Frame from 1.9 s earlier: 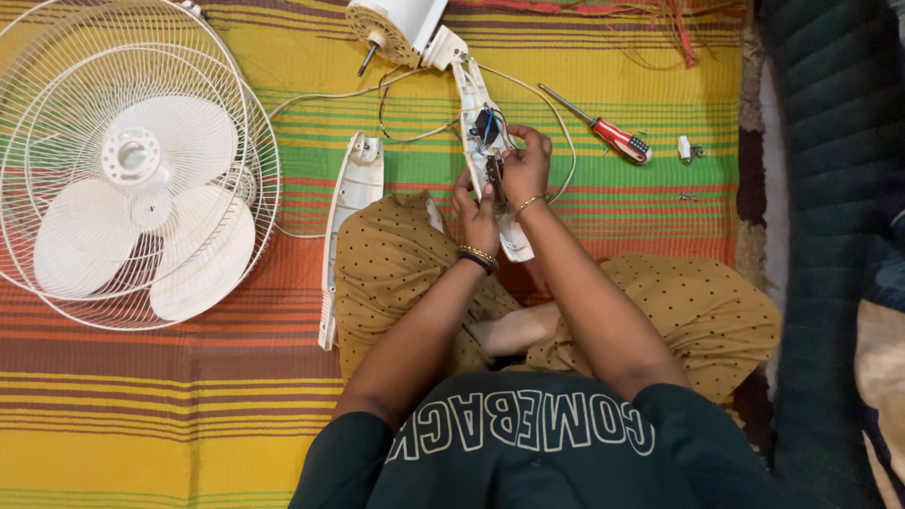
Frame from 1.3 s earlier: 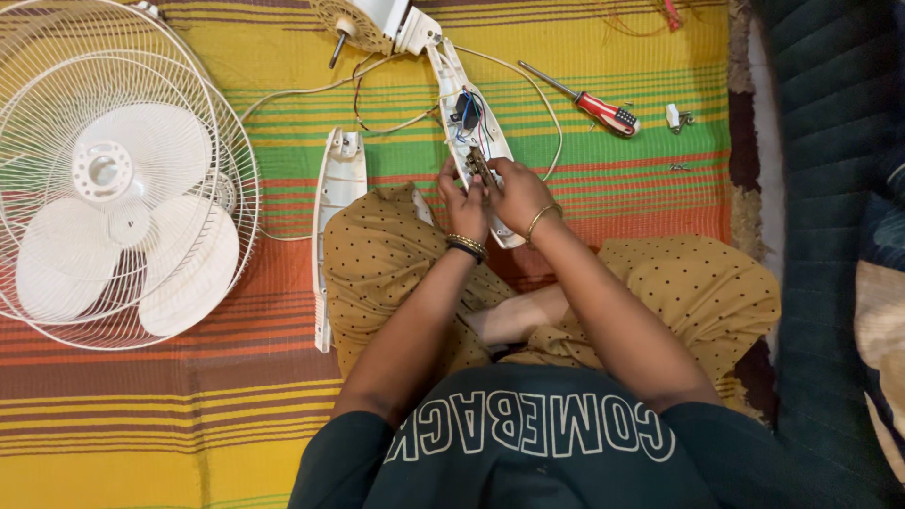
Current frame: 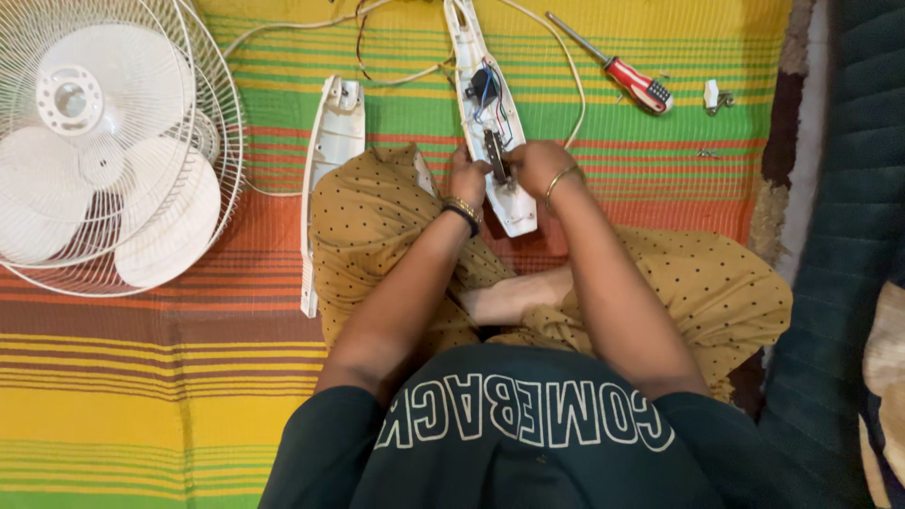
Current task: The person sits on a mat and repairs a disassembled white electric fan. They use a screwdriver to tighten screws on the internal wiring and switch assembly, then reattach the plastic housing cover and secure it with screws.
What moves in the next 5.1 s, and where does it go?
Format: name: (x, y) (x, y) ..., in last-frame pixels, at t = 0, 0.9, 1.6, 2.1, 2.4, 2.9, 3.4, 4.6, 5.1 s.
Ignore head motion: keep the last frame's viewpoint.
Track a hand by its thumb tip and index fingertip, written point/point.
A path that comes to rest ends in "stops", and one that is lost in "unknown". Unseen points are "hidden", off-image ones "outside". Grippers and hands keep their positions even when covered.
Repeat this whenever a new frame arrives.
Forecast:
left hand: (487, 165)/(478, 138) (505, 166)/(467, 145) (505, 156)/(508, 150) (504, 158)/(502, 149) (503, 157)/(502, 154) (502, 159)/(503, 155) (503, 158)/(502, 159) (497, 155)/(496, 157) (501, 150)/(500, 156)
right hand: (515, 168)/(503, 158) (508, 156)/(509, 141) (564, 259)/(570, 248) (660, 158)/(678, 160) (695, 181)/(708, 177) (690, 163)/(684, 167) (721, 138)/(709, 141) (598, 103)/(607, 95) (529, 164)/(535, 154)

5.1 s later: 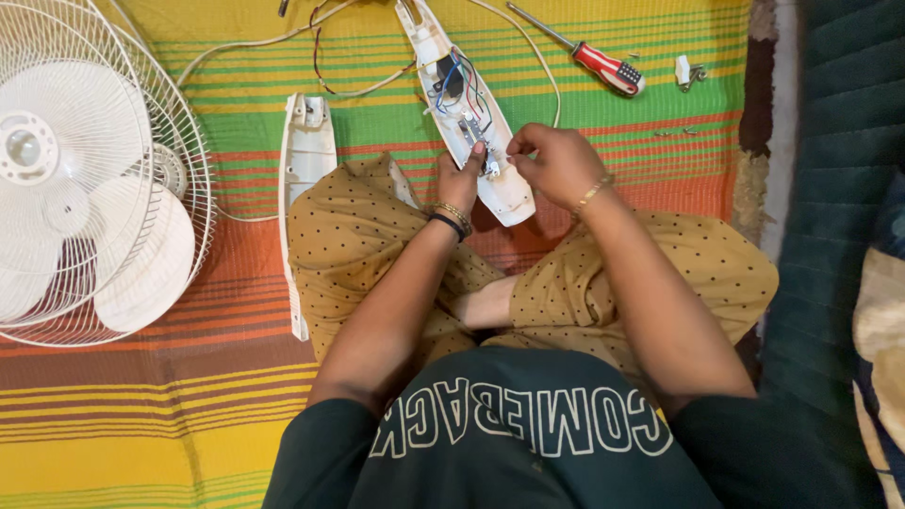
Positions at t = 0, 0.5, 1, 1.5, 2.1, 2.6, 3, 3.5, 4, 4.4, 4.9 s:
left hand: (480, 144)/(480, 150) (477, 148)/(468, 143) (480, 161)/(466, 146) (483, 160)/(474, 147) (504, 179)/(486, 153) (490, 173)/(480, 155) (489, 175)/(475, 152) (493, 178)/(482, 155) (487, 173)/(480, 152) (490, 169)/(469, 145) (495, 165)/(475, 150)
right hand: (510, 159)/(515, 147) (502, 157)/(502, 146) (505, 158)/(503, 148) (503, 168)/(503, 158) (508, 173)/(513, 161) (498, 172)/(505, 162) (512, 166)/(502, 159) (497, 176)/(507, 164) (504, 178)/(505, 168) (522, 150)/(515, 144) (516, 163)/(510, 160)

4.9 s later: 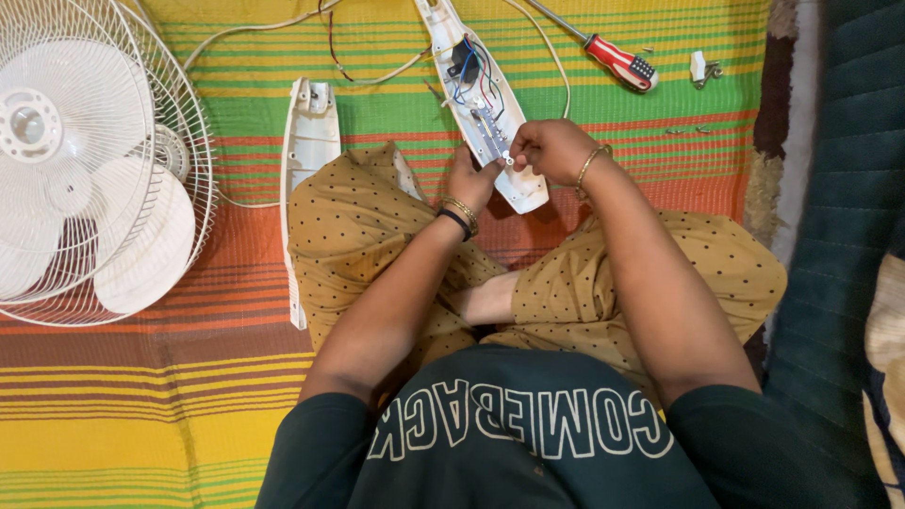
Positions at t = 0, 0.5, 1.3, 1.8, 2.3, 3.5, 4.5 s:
white fan stand housing with wiring: (479, 100) (480, 100) (483, 103) (480, 103) (483, 106) (480, 117) (485, 130)
red and white handled screwdriver: (597, 47) (597, 47) (597, 47) (597, 47) (597, 47) (591, 55) (578, 92)
left hand: (500, 161)/(480, 145) (498, 162)/(477, 139) (502, 166)/(477, 136) (501, 171)/(475, 135) (499, 169)/(480, 139) (485, 173)/(470, 126) (478, 177)/(480, 159)
right hand: (520, 159)/(515, 155) (516, 161)/(513, 157) (522, 158)/(520, 155) (511, 165)/(512, 165) (513, 166)/(519, 156) (602, 86)/(630, 42) (577, 117)/(601, 107)

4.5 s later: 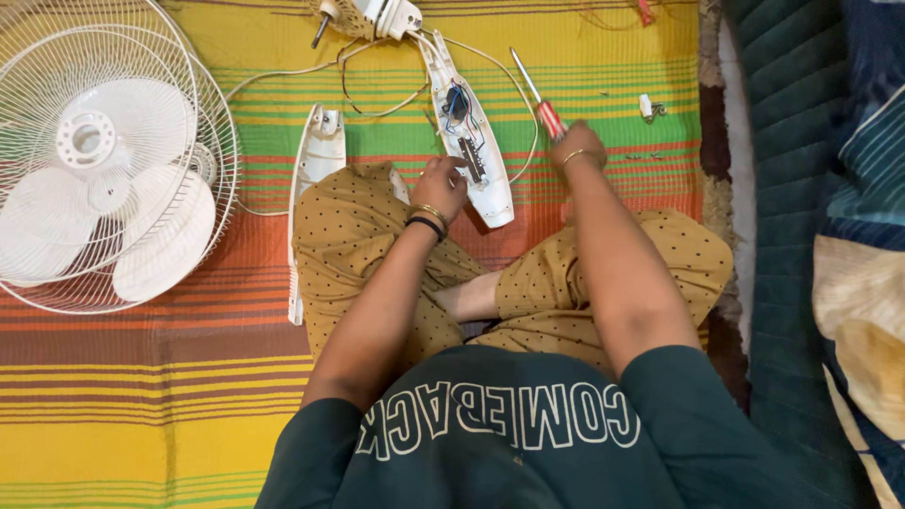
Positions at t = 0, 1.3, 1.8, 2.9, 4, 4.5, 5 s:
white fan stand housing with wiring: (465, 134) (463, 116) stops
red and white handled screwdriver: (546, 112) (512, 111) (513, 113) (498, 129) (505, 135) (494, 129) (498, 132)
left hand: (462, 182)/(464, 167) (508, 161)/(514, 153) (505, 160)/(513, 149) (499, 168)/(509, 148) (515, 173)/(508, 142) (508, 179)/(504, 152) (506, 173)/(500, 147)
right hand: (550, 139)/(571, 131) (520, 90)/(538, 54) (519, 93)/(537, 58) (518, 149)/(527, 108) (521, 155)/(519, 115) (500, 160)/(497, 117) (513, 149)/(509, 106)

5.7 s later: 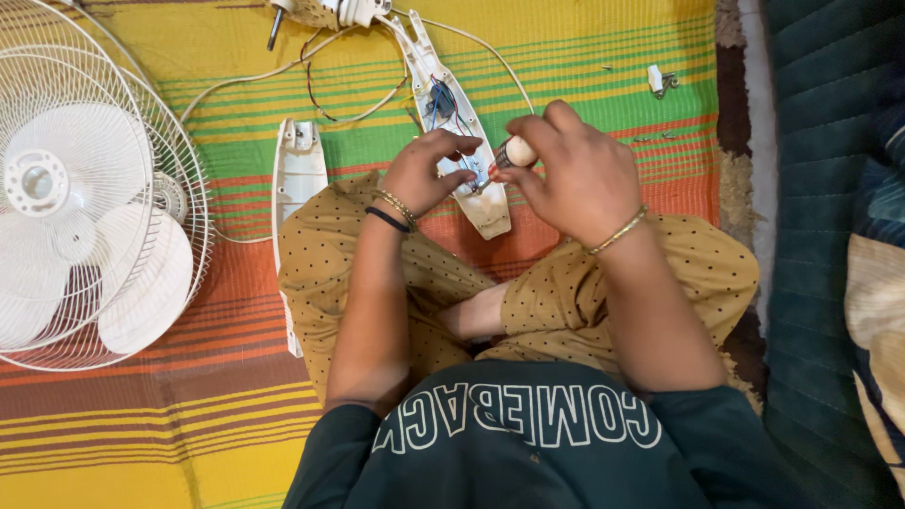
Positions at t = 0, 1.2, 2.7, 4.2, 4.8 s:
left hand: (473, 180)/(477, 146) (499, 188)/(502, 160) (496, 194)/(498, 159) (493, 181)/(487, 152) (497, 191)/(494, 161)
right hand: (507, 174)/(520, 137) (498, 177)/(525, 152) (486, 172)/(541, 155) (492, 187)/(491, 133) (496, 190)/(490, 157)

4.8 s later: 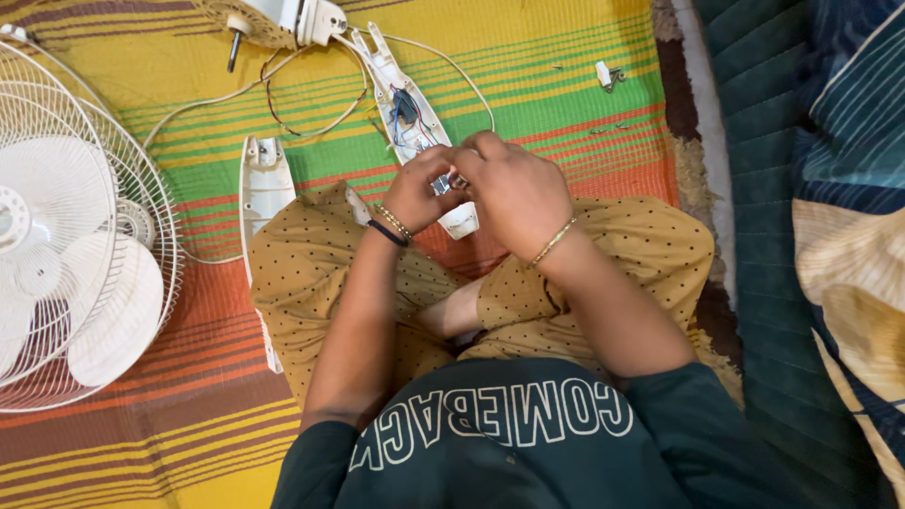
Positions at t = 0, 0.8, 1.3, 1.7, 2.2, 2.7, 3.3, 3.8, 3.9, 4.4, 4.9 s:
white fan stand housing with wiring: (417, 139) (417, 139) (427, 142) (426, 127) (421, 123) (422, 119) (420, 127) stops
metal fan switch assembly: hidden (431, 167) (438, 167) (440, 168) (439, 174) (442, 171) (445, 180) stops
red and white handled screwdriver: (457, 180) (498, 149) (545, 88) (536, 108) stops
small metal screw: (557, 66) (557, 66) (557, 66) (557, 66) (550, 61) (497, 79) (409, 110) (408, 116) (408, 116) (405, 117) hidden
left hand: (468, 196)/(462, 168) (394, 147)/(391, 142) (418, 155)/(384, 145) (425, 148)/(398, 137) (433, 156)/(391, 145) (439, 154)/(398, 146) (437, 159)/(398, 148) (439, 161)/(400, 148) (439, 161)/(400, 148) (439, 162)/(398, 148) (432, 166)/(399, 148)
right hand: (463, 188)/(454, 158) (529, 105)/(573, 119) (556, 120)/(569, 108) (565, 84)/(574, 58) (563, 86)/(565, 80) (558, 72)/(563, 71) (427, 138)/(424, 134) (432, 133)/(431, 135) (433, 134)/(432, 136) (425, 132)/(427, 130) (420, 138)/(433, 135)

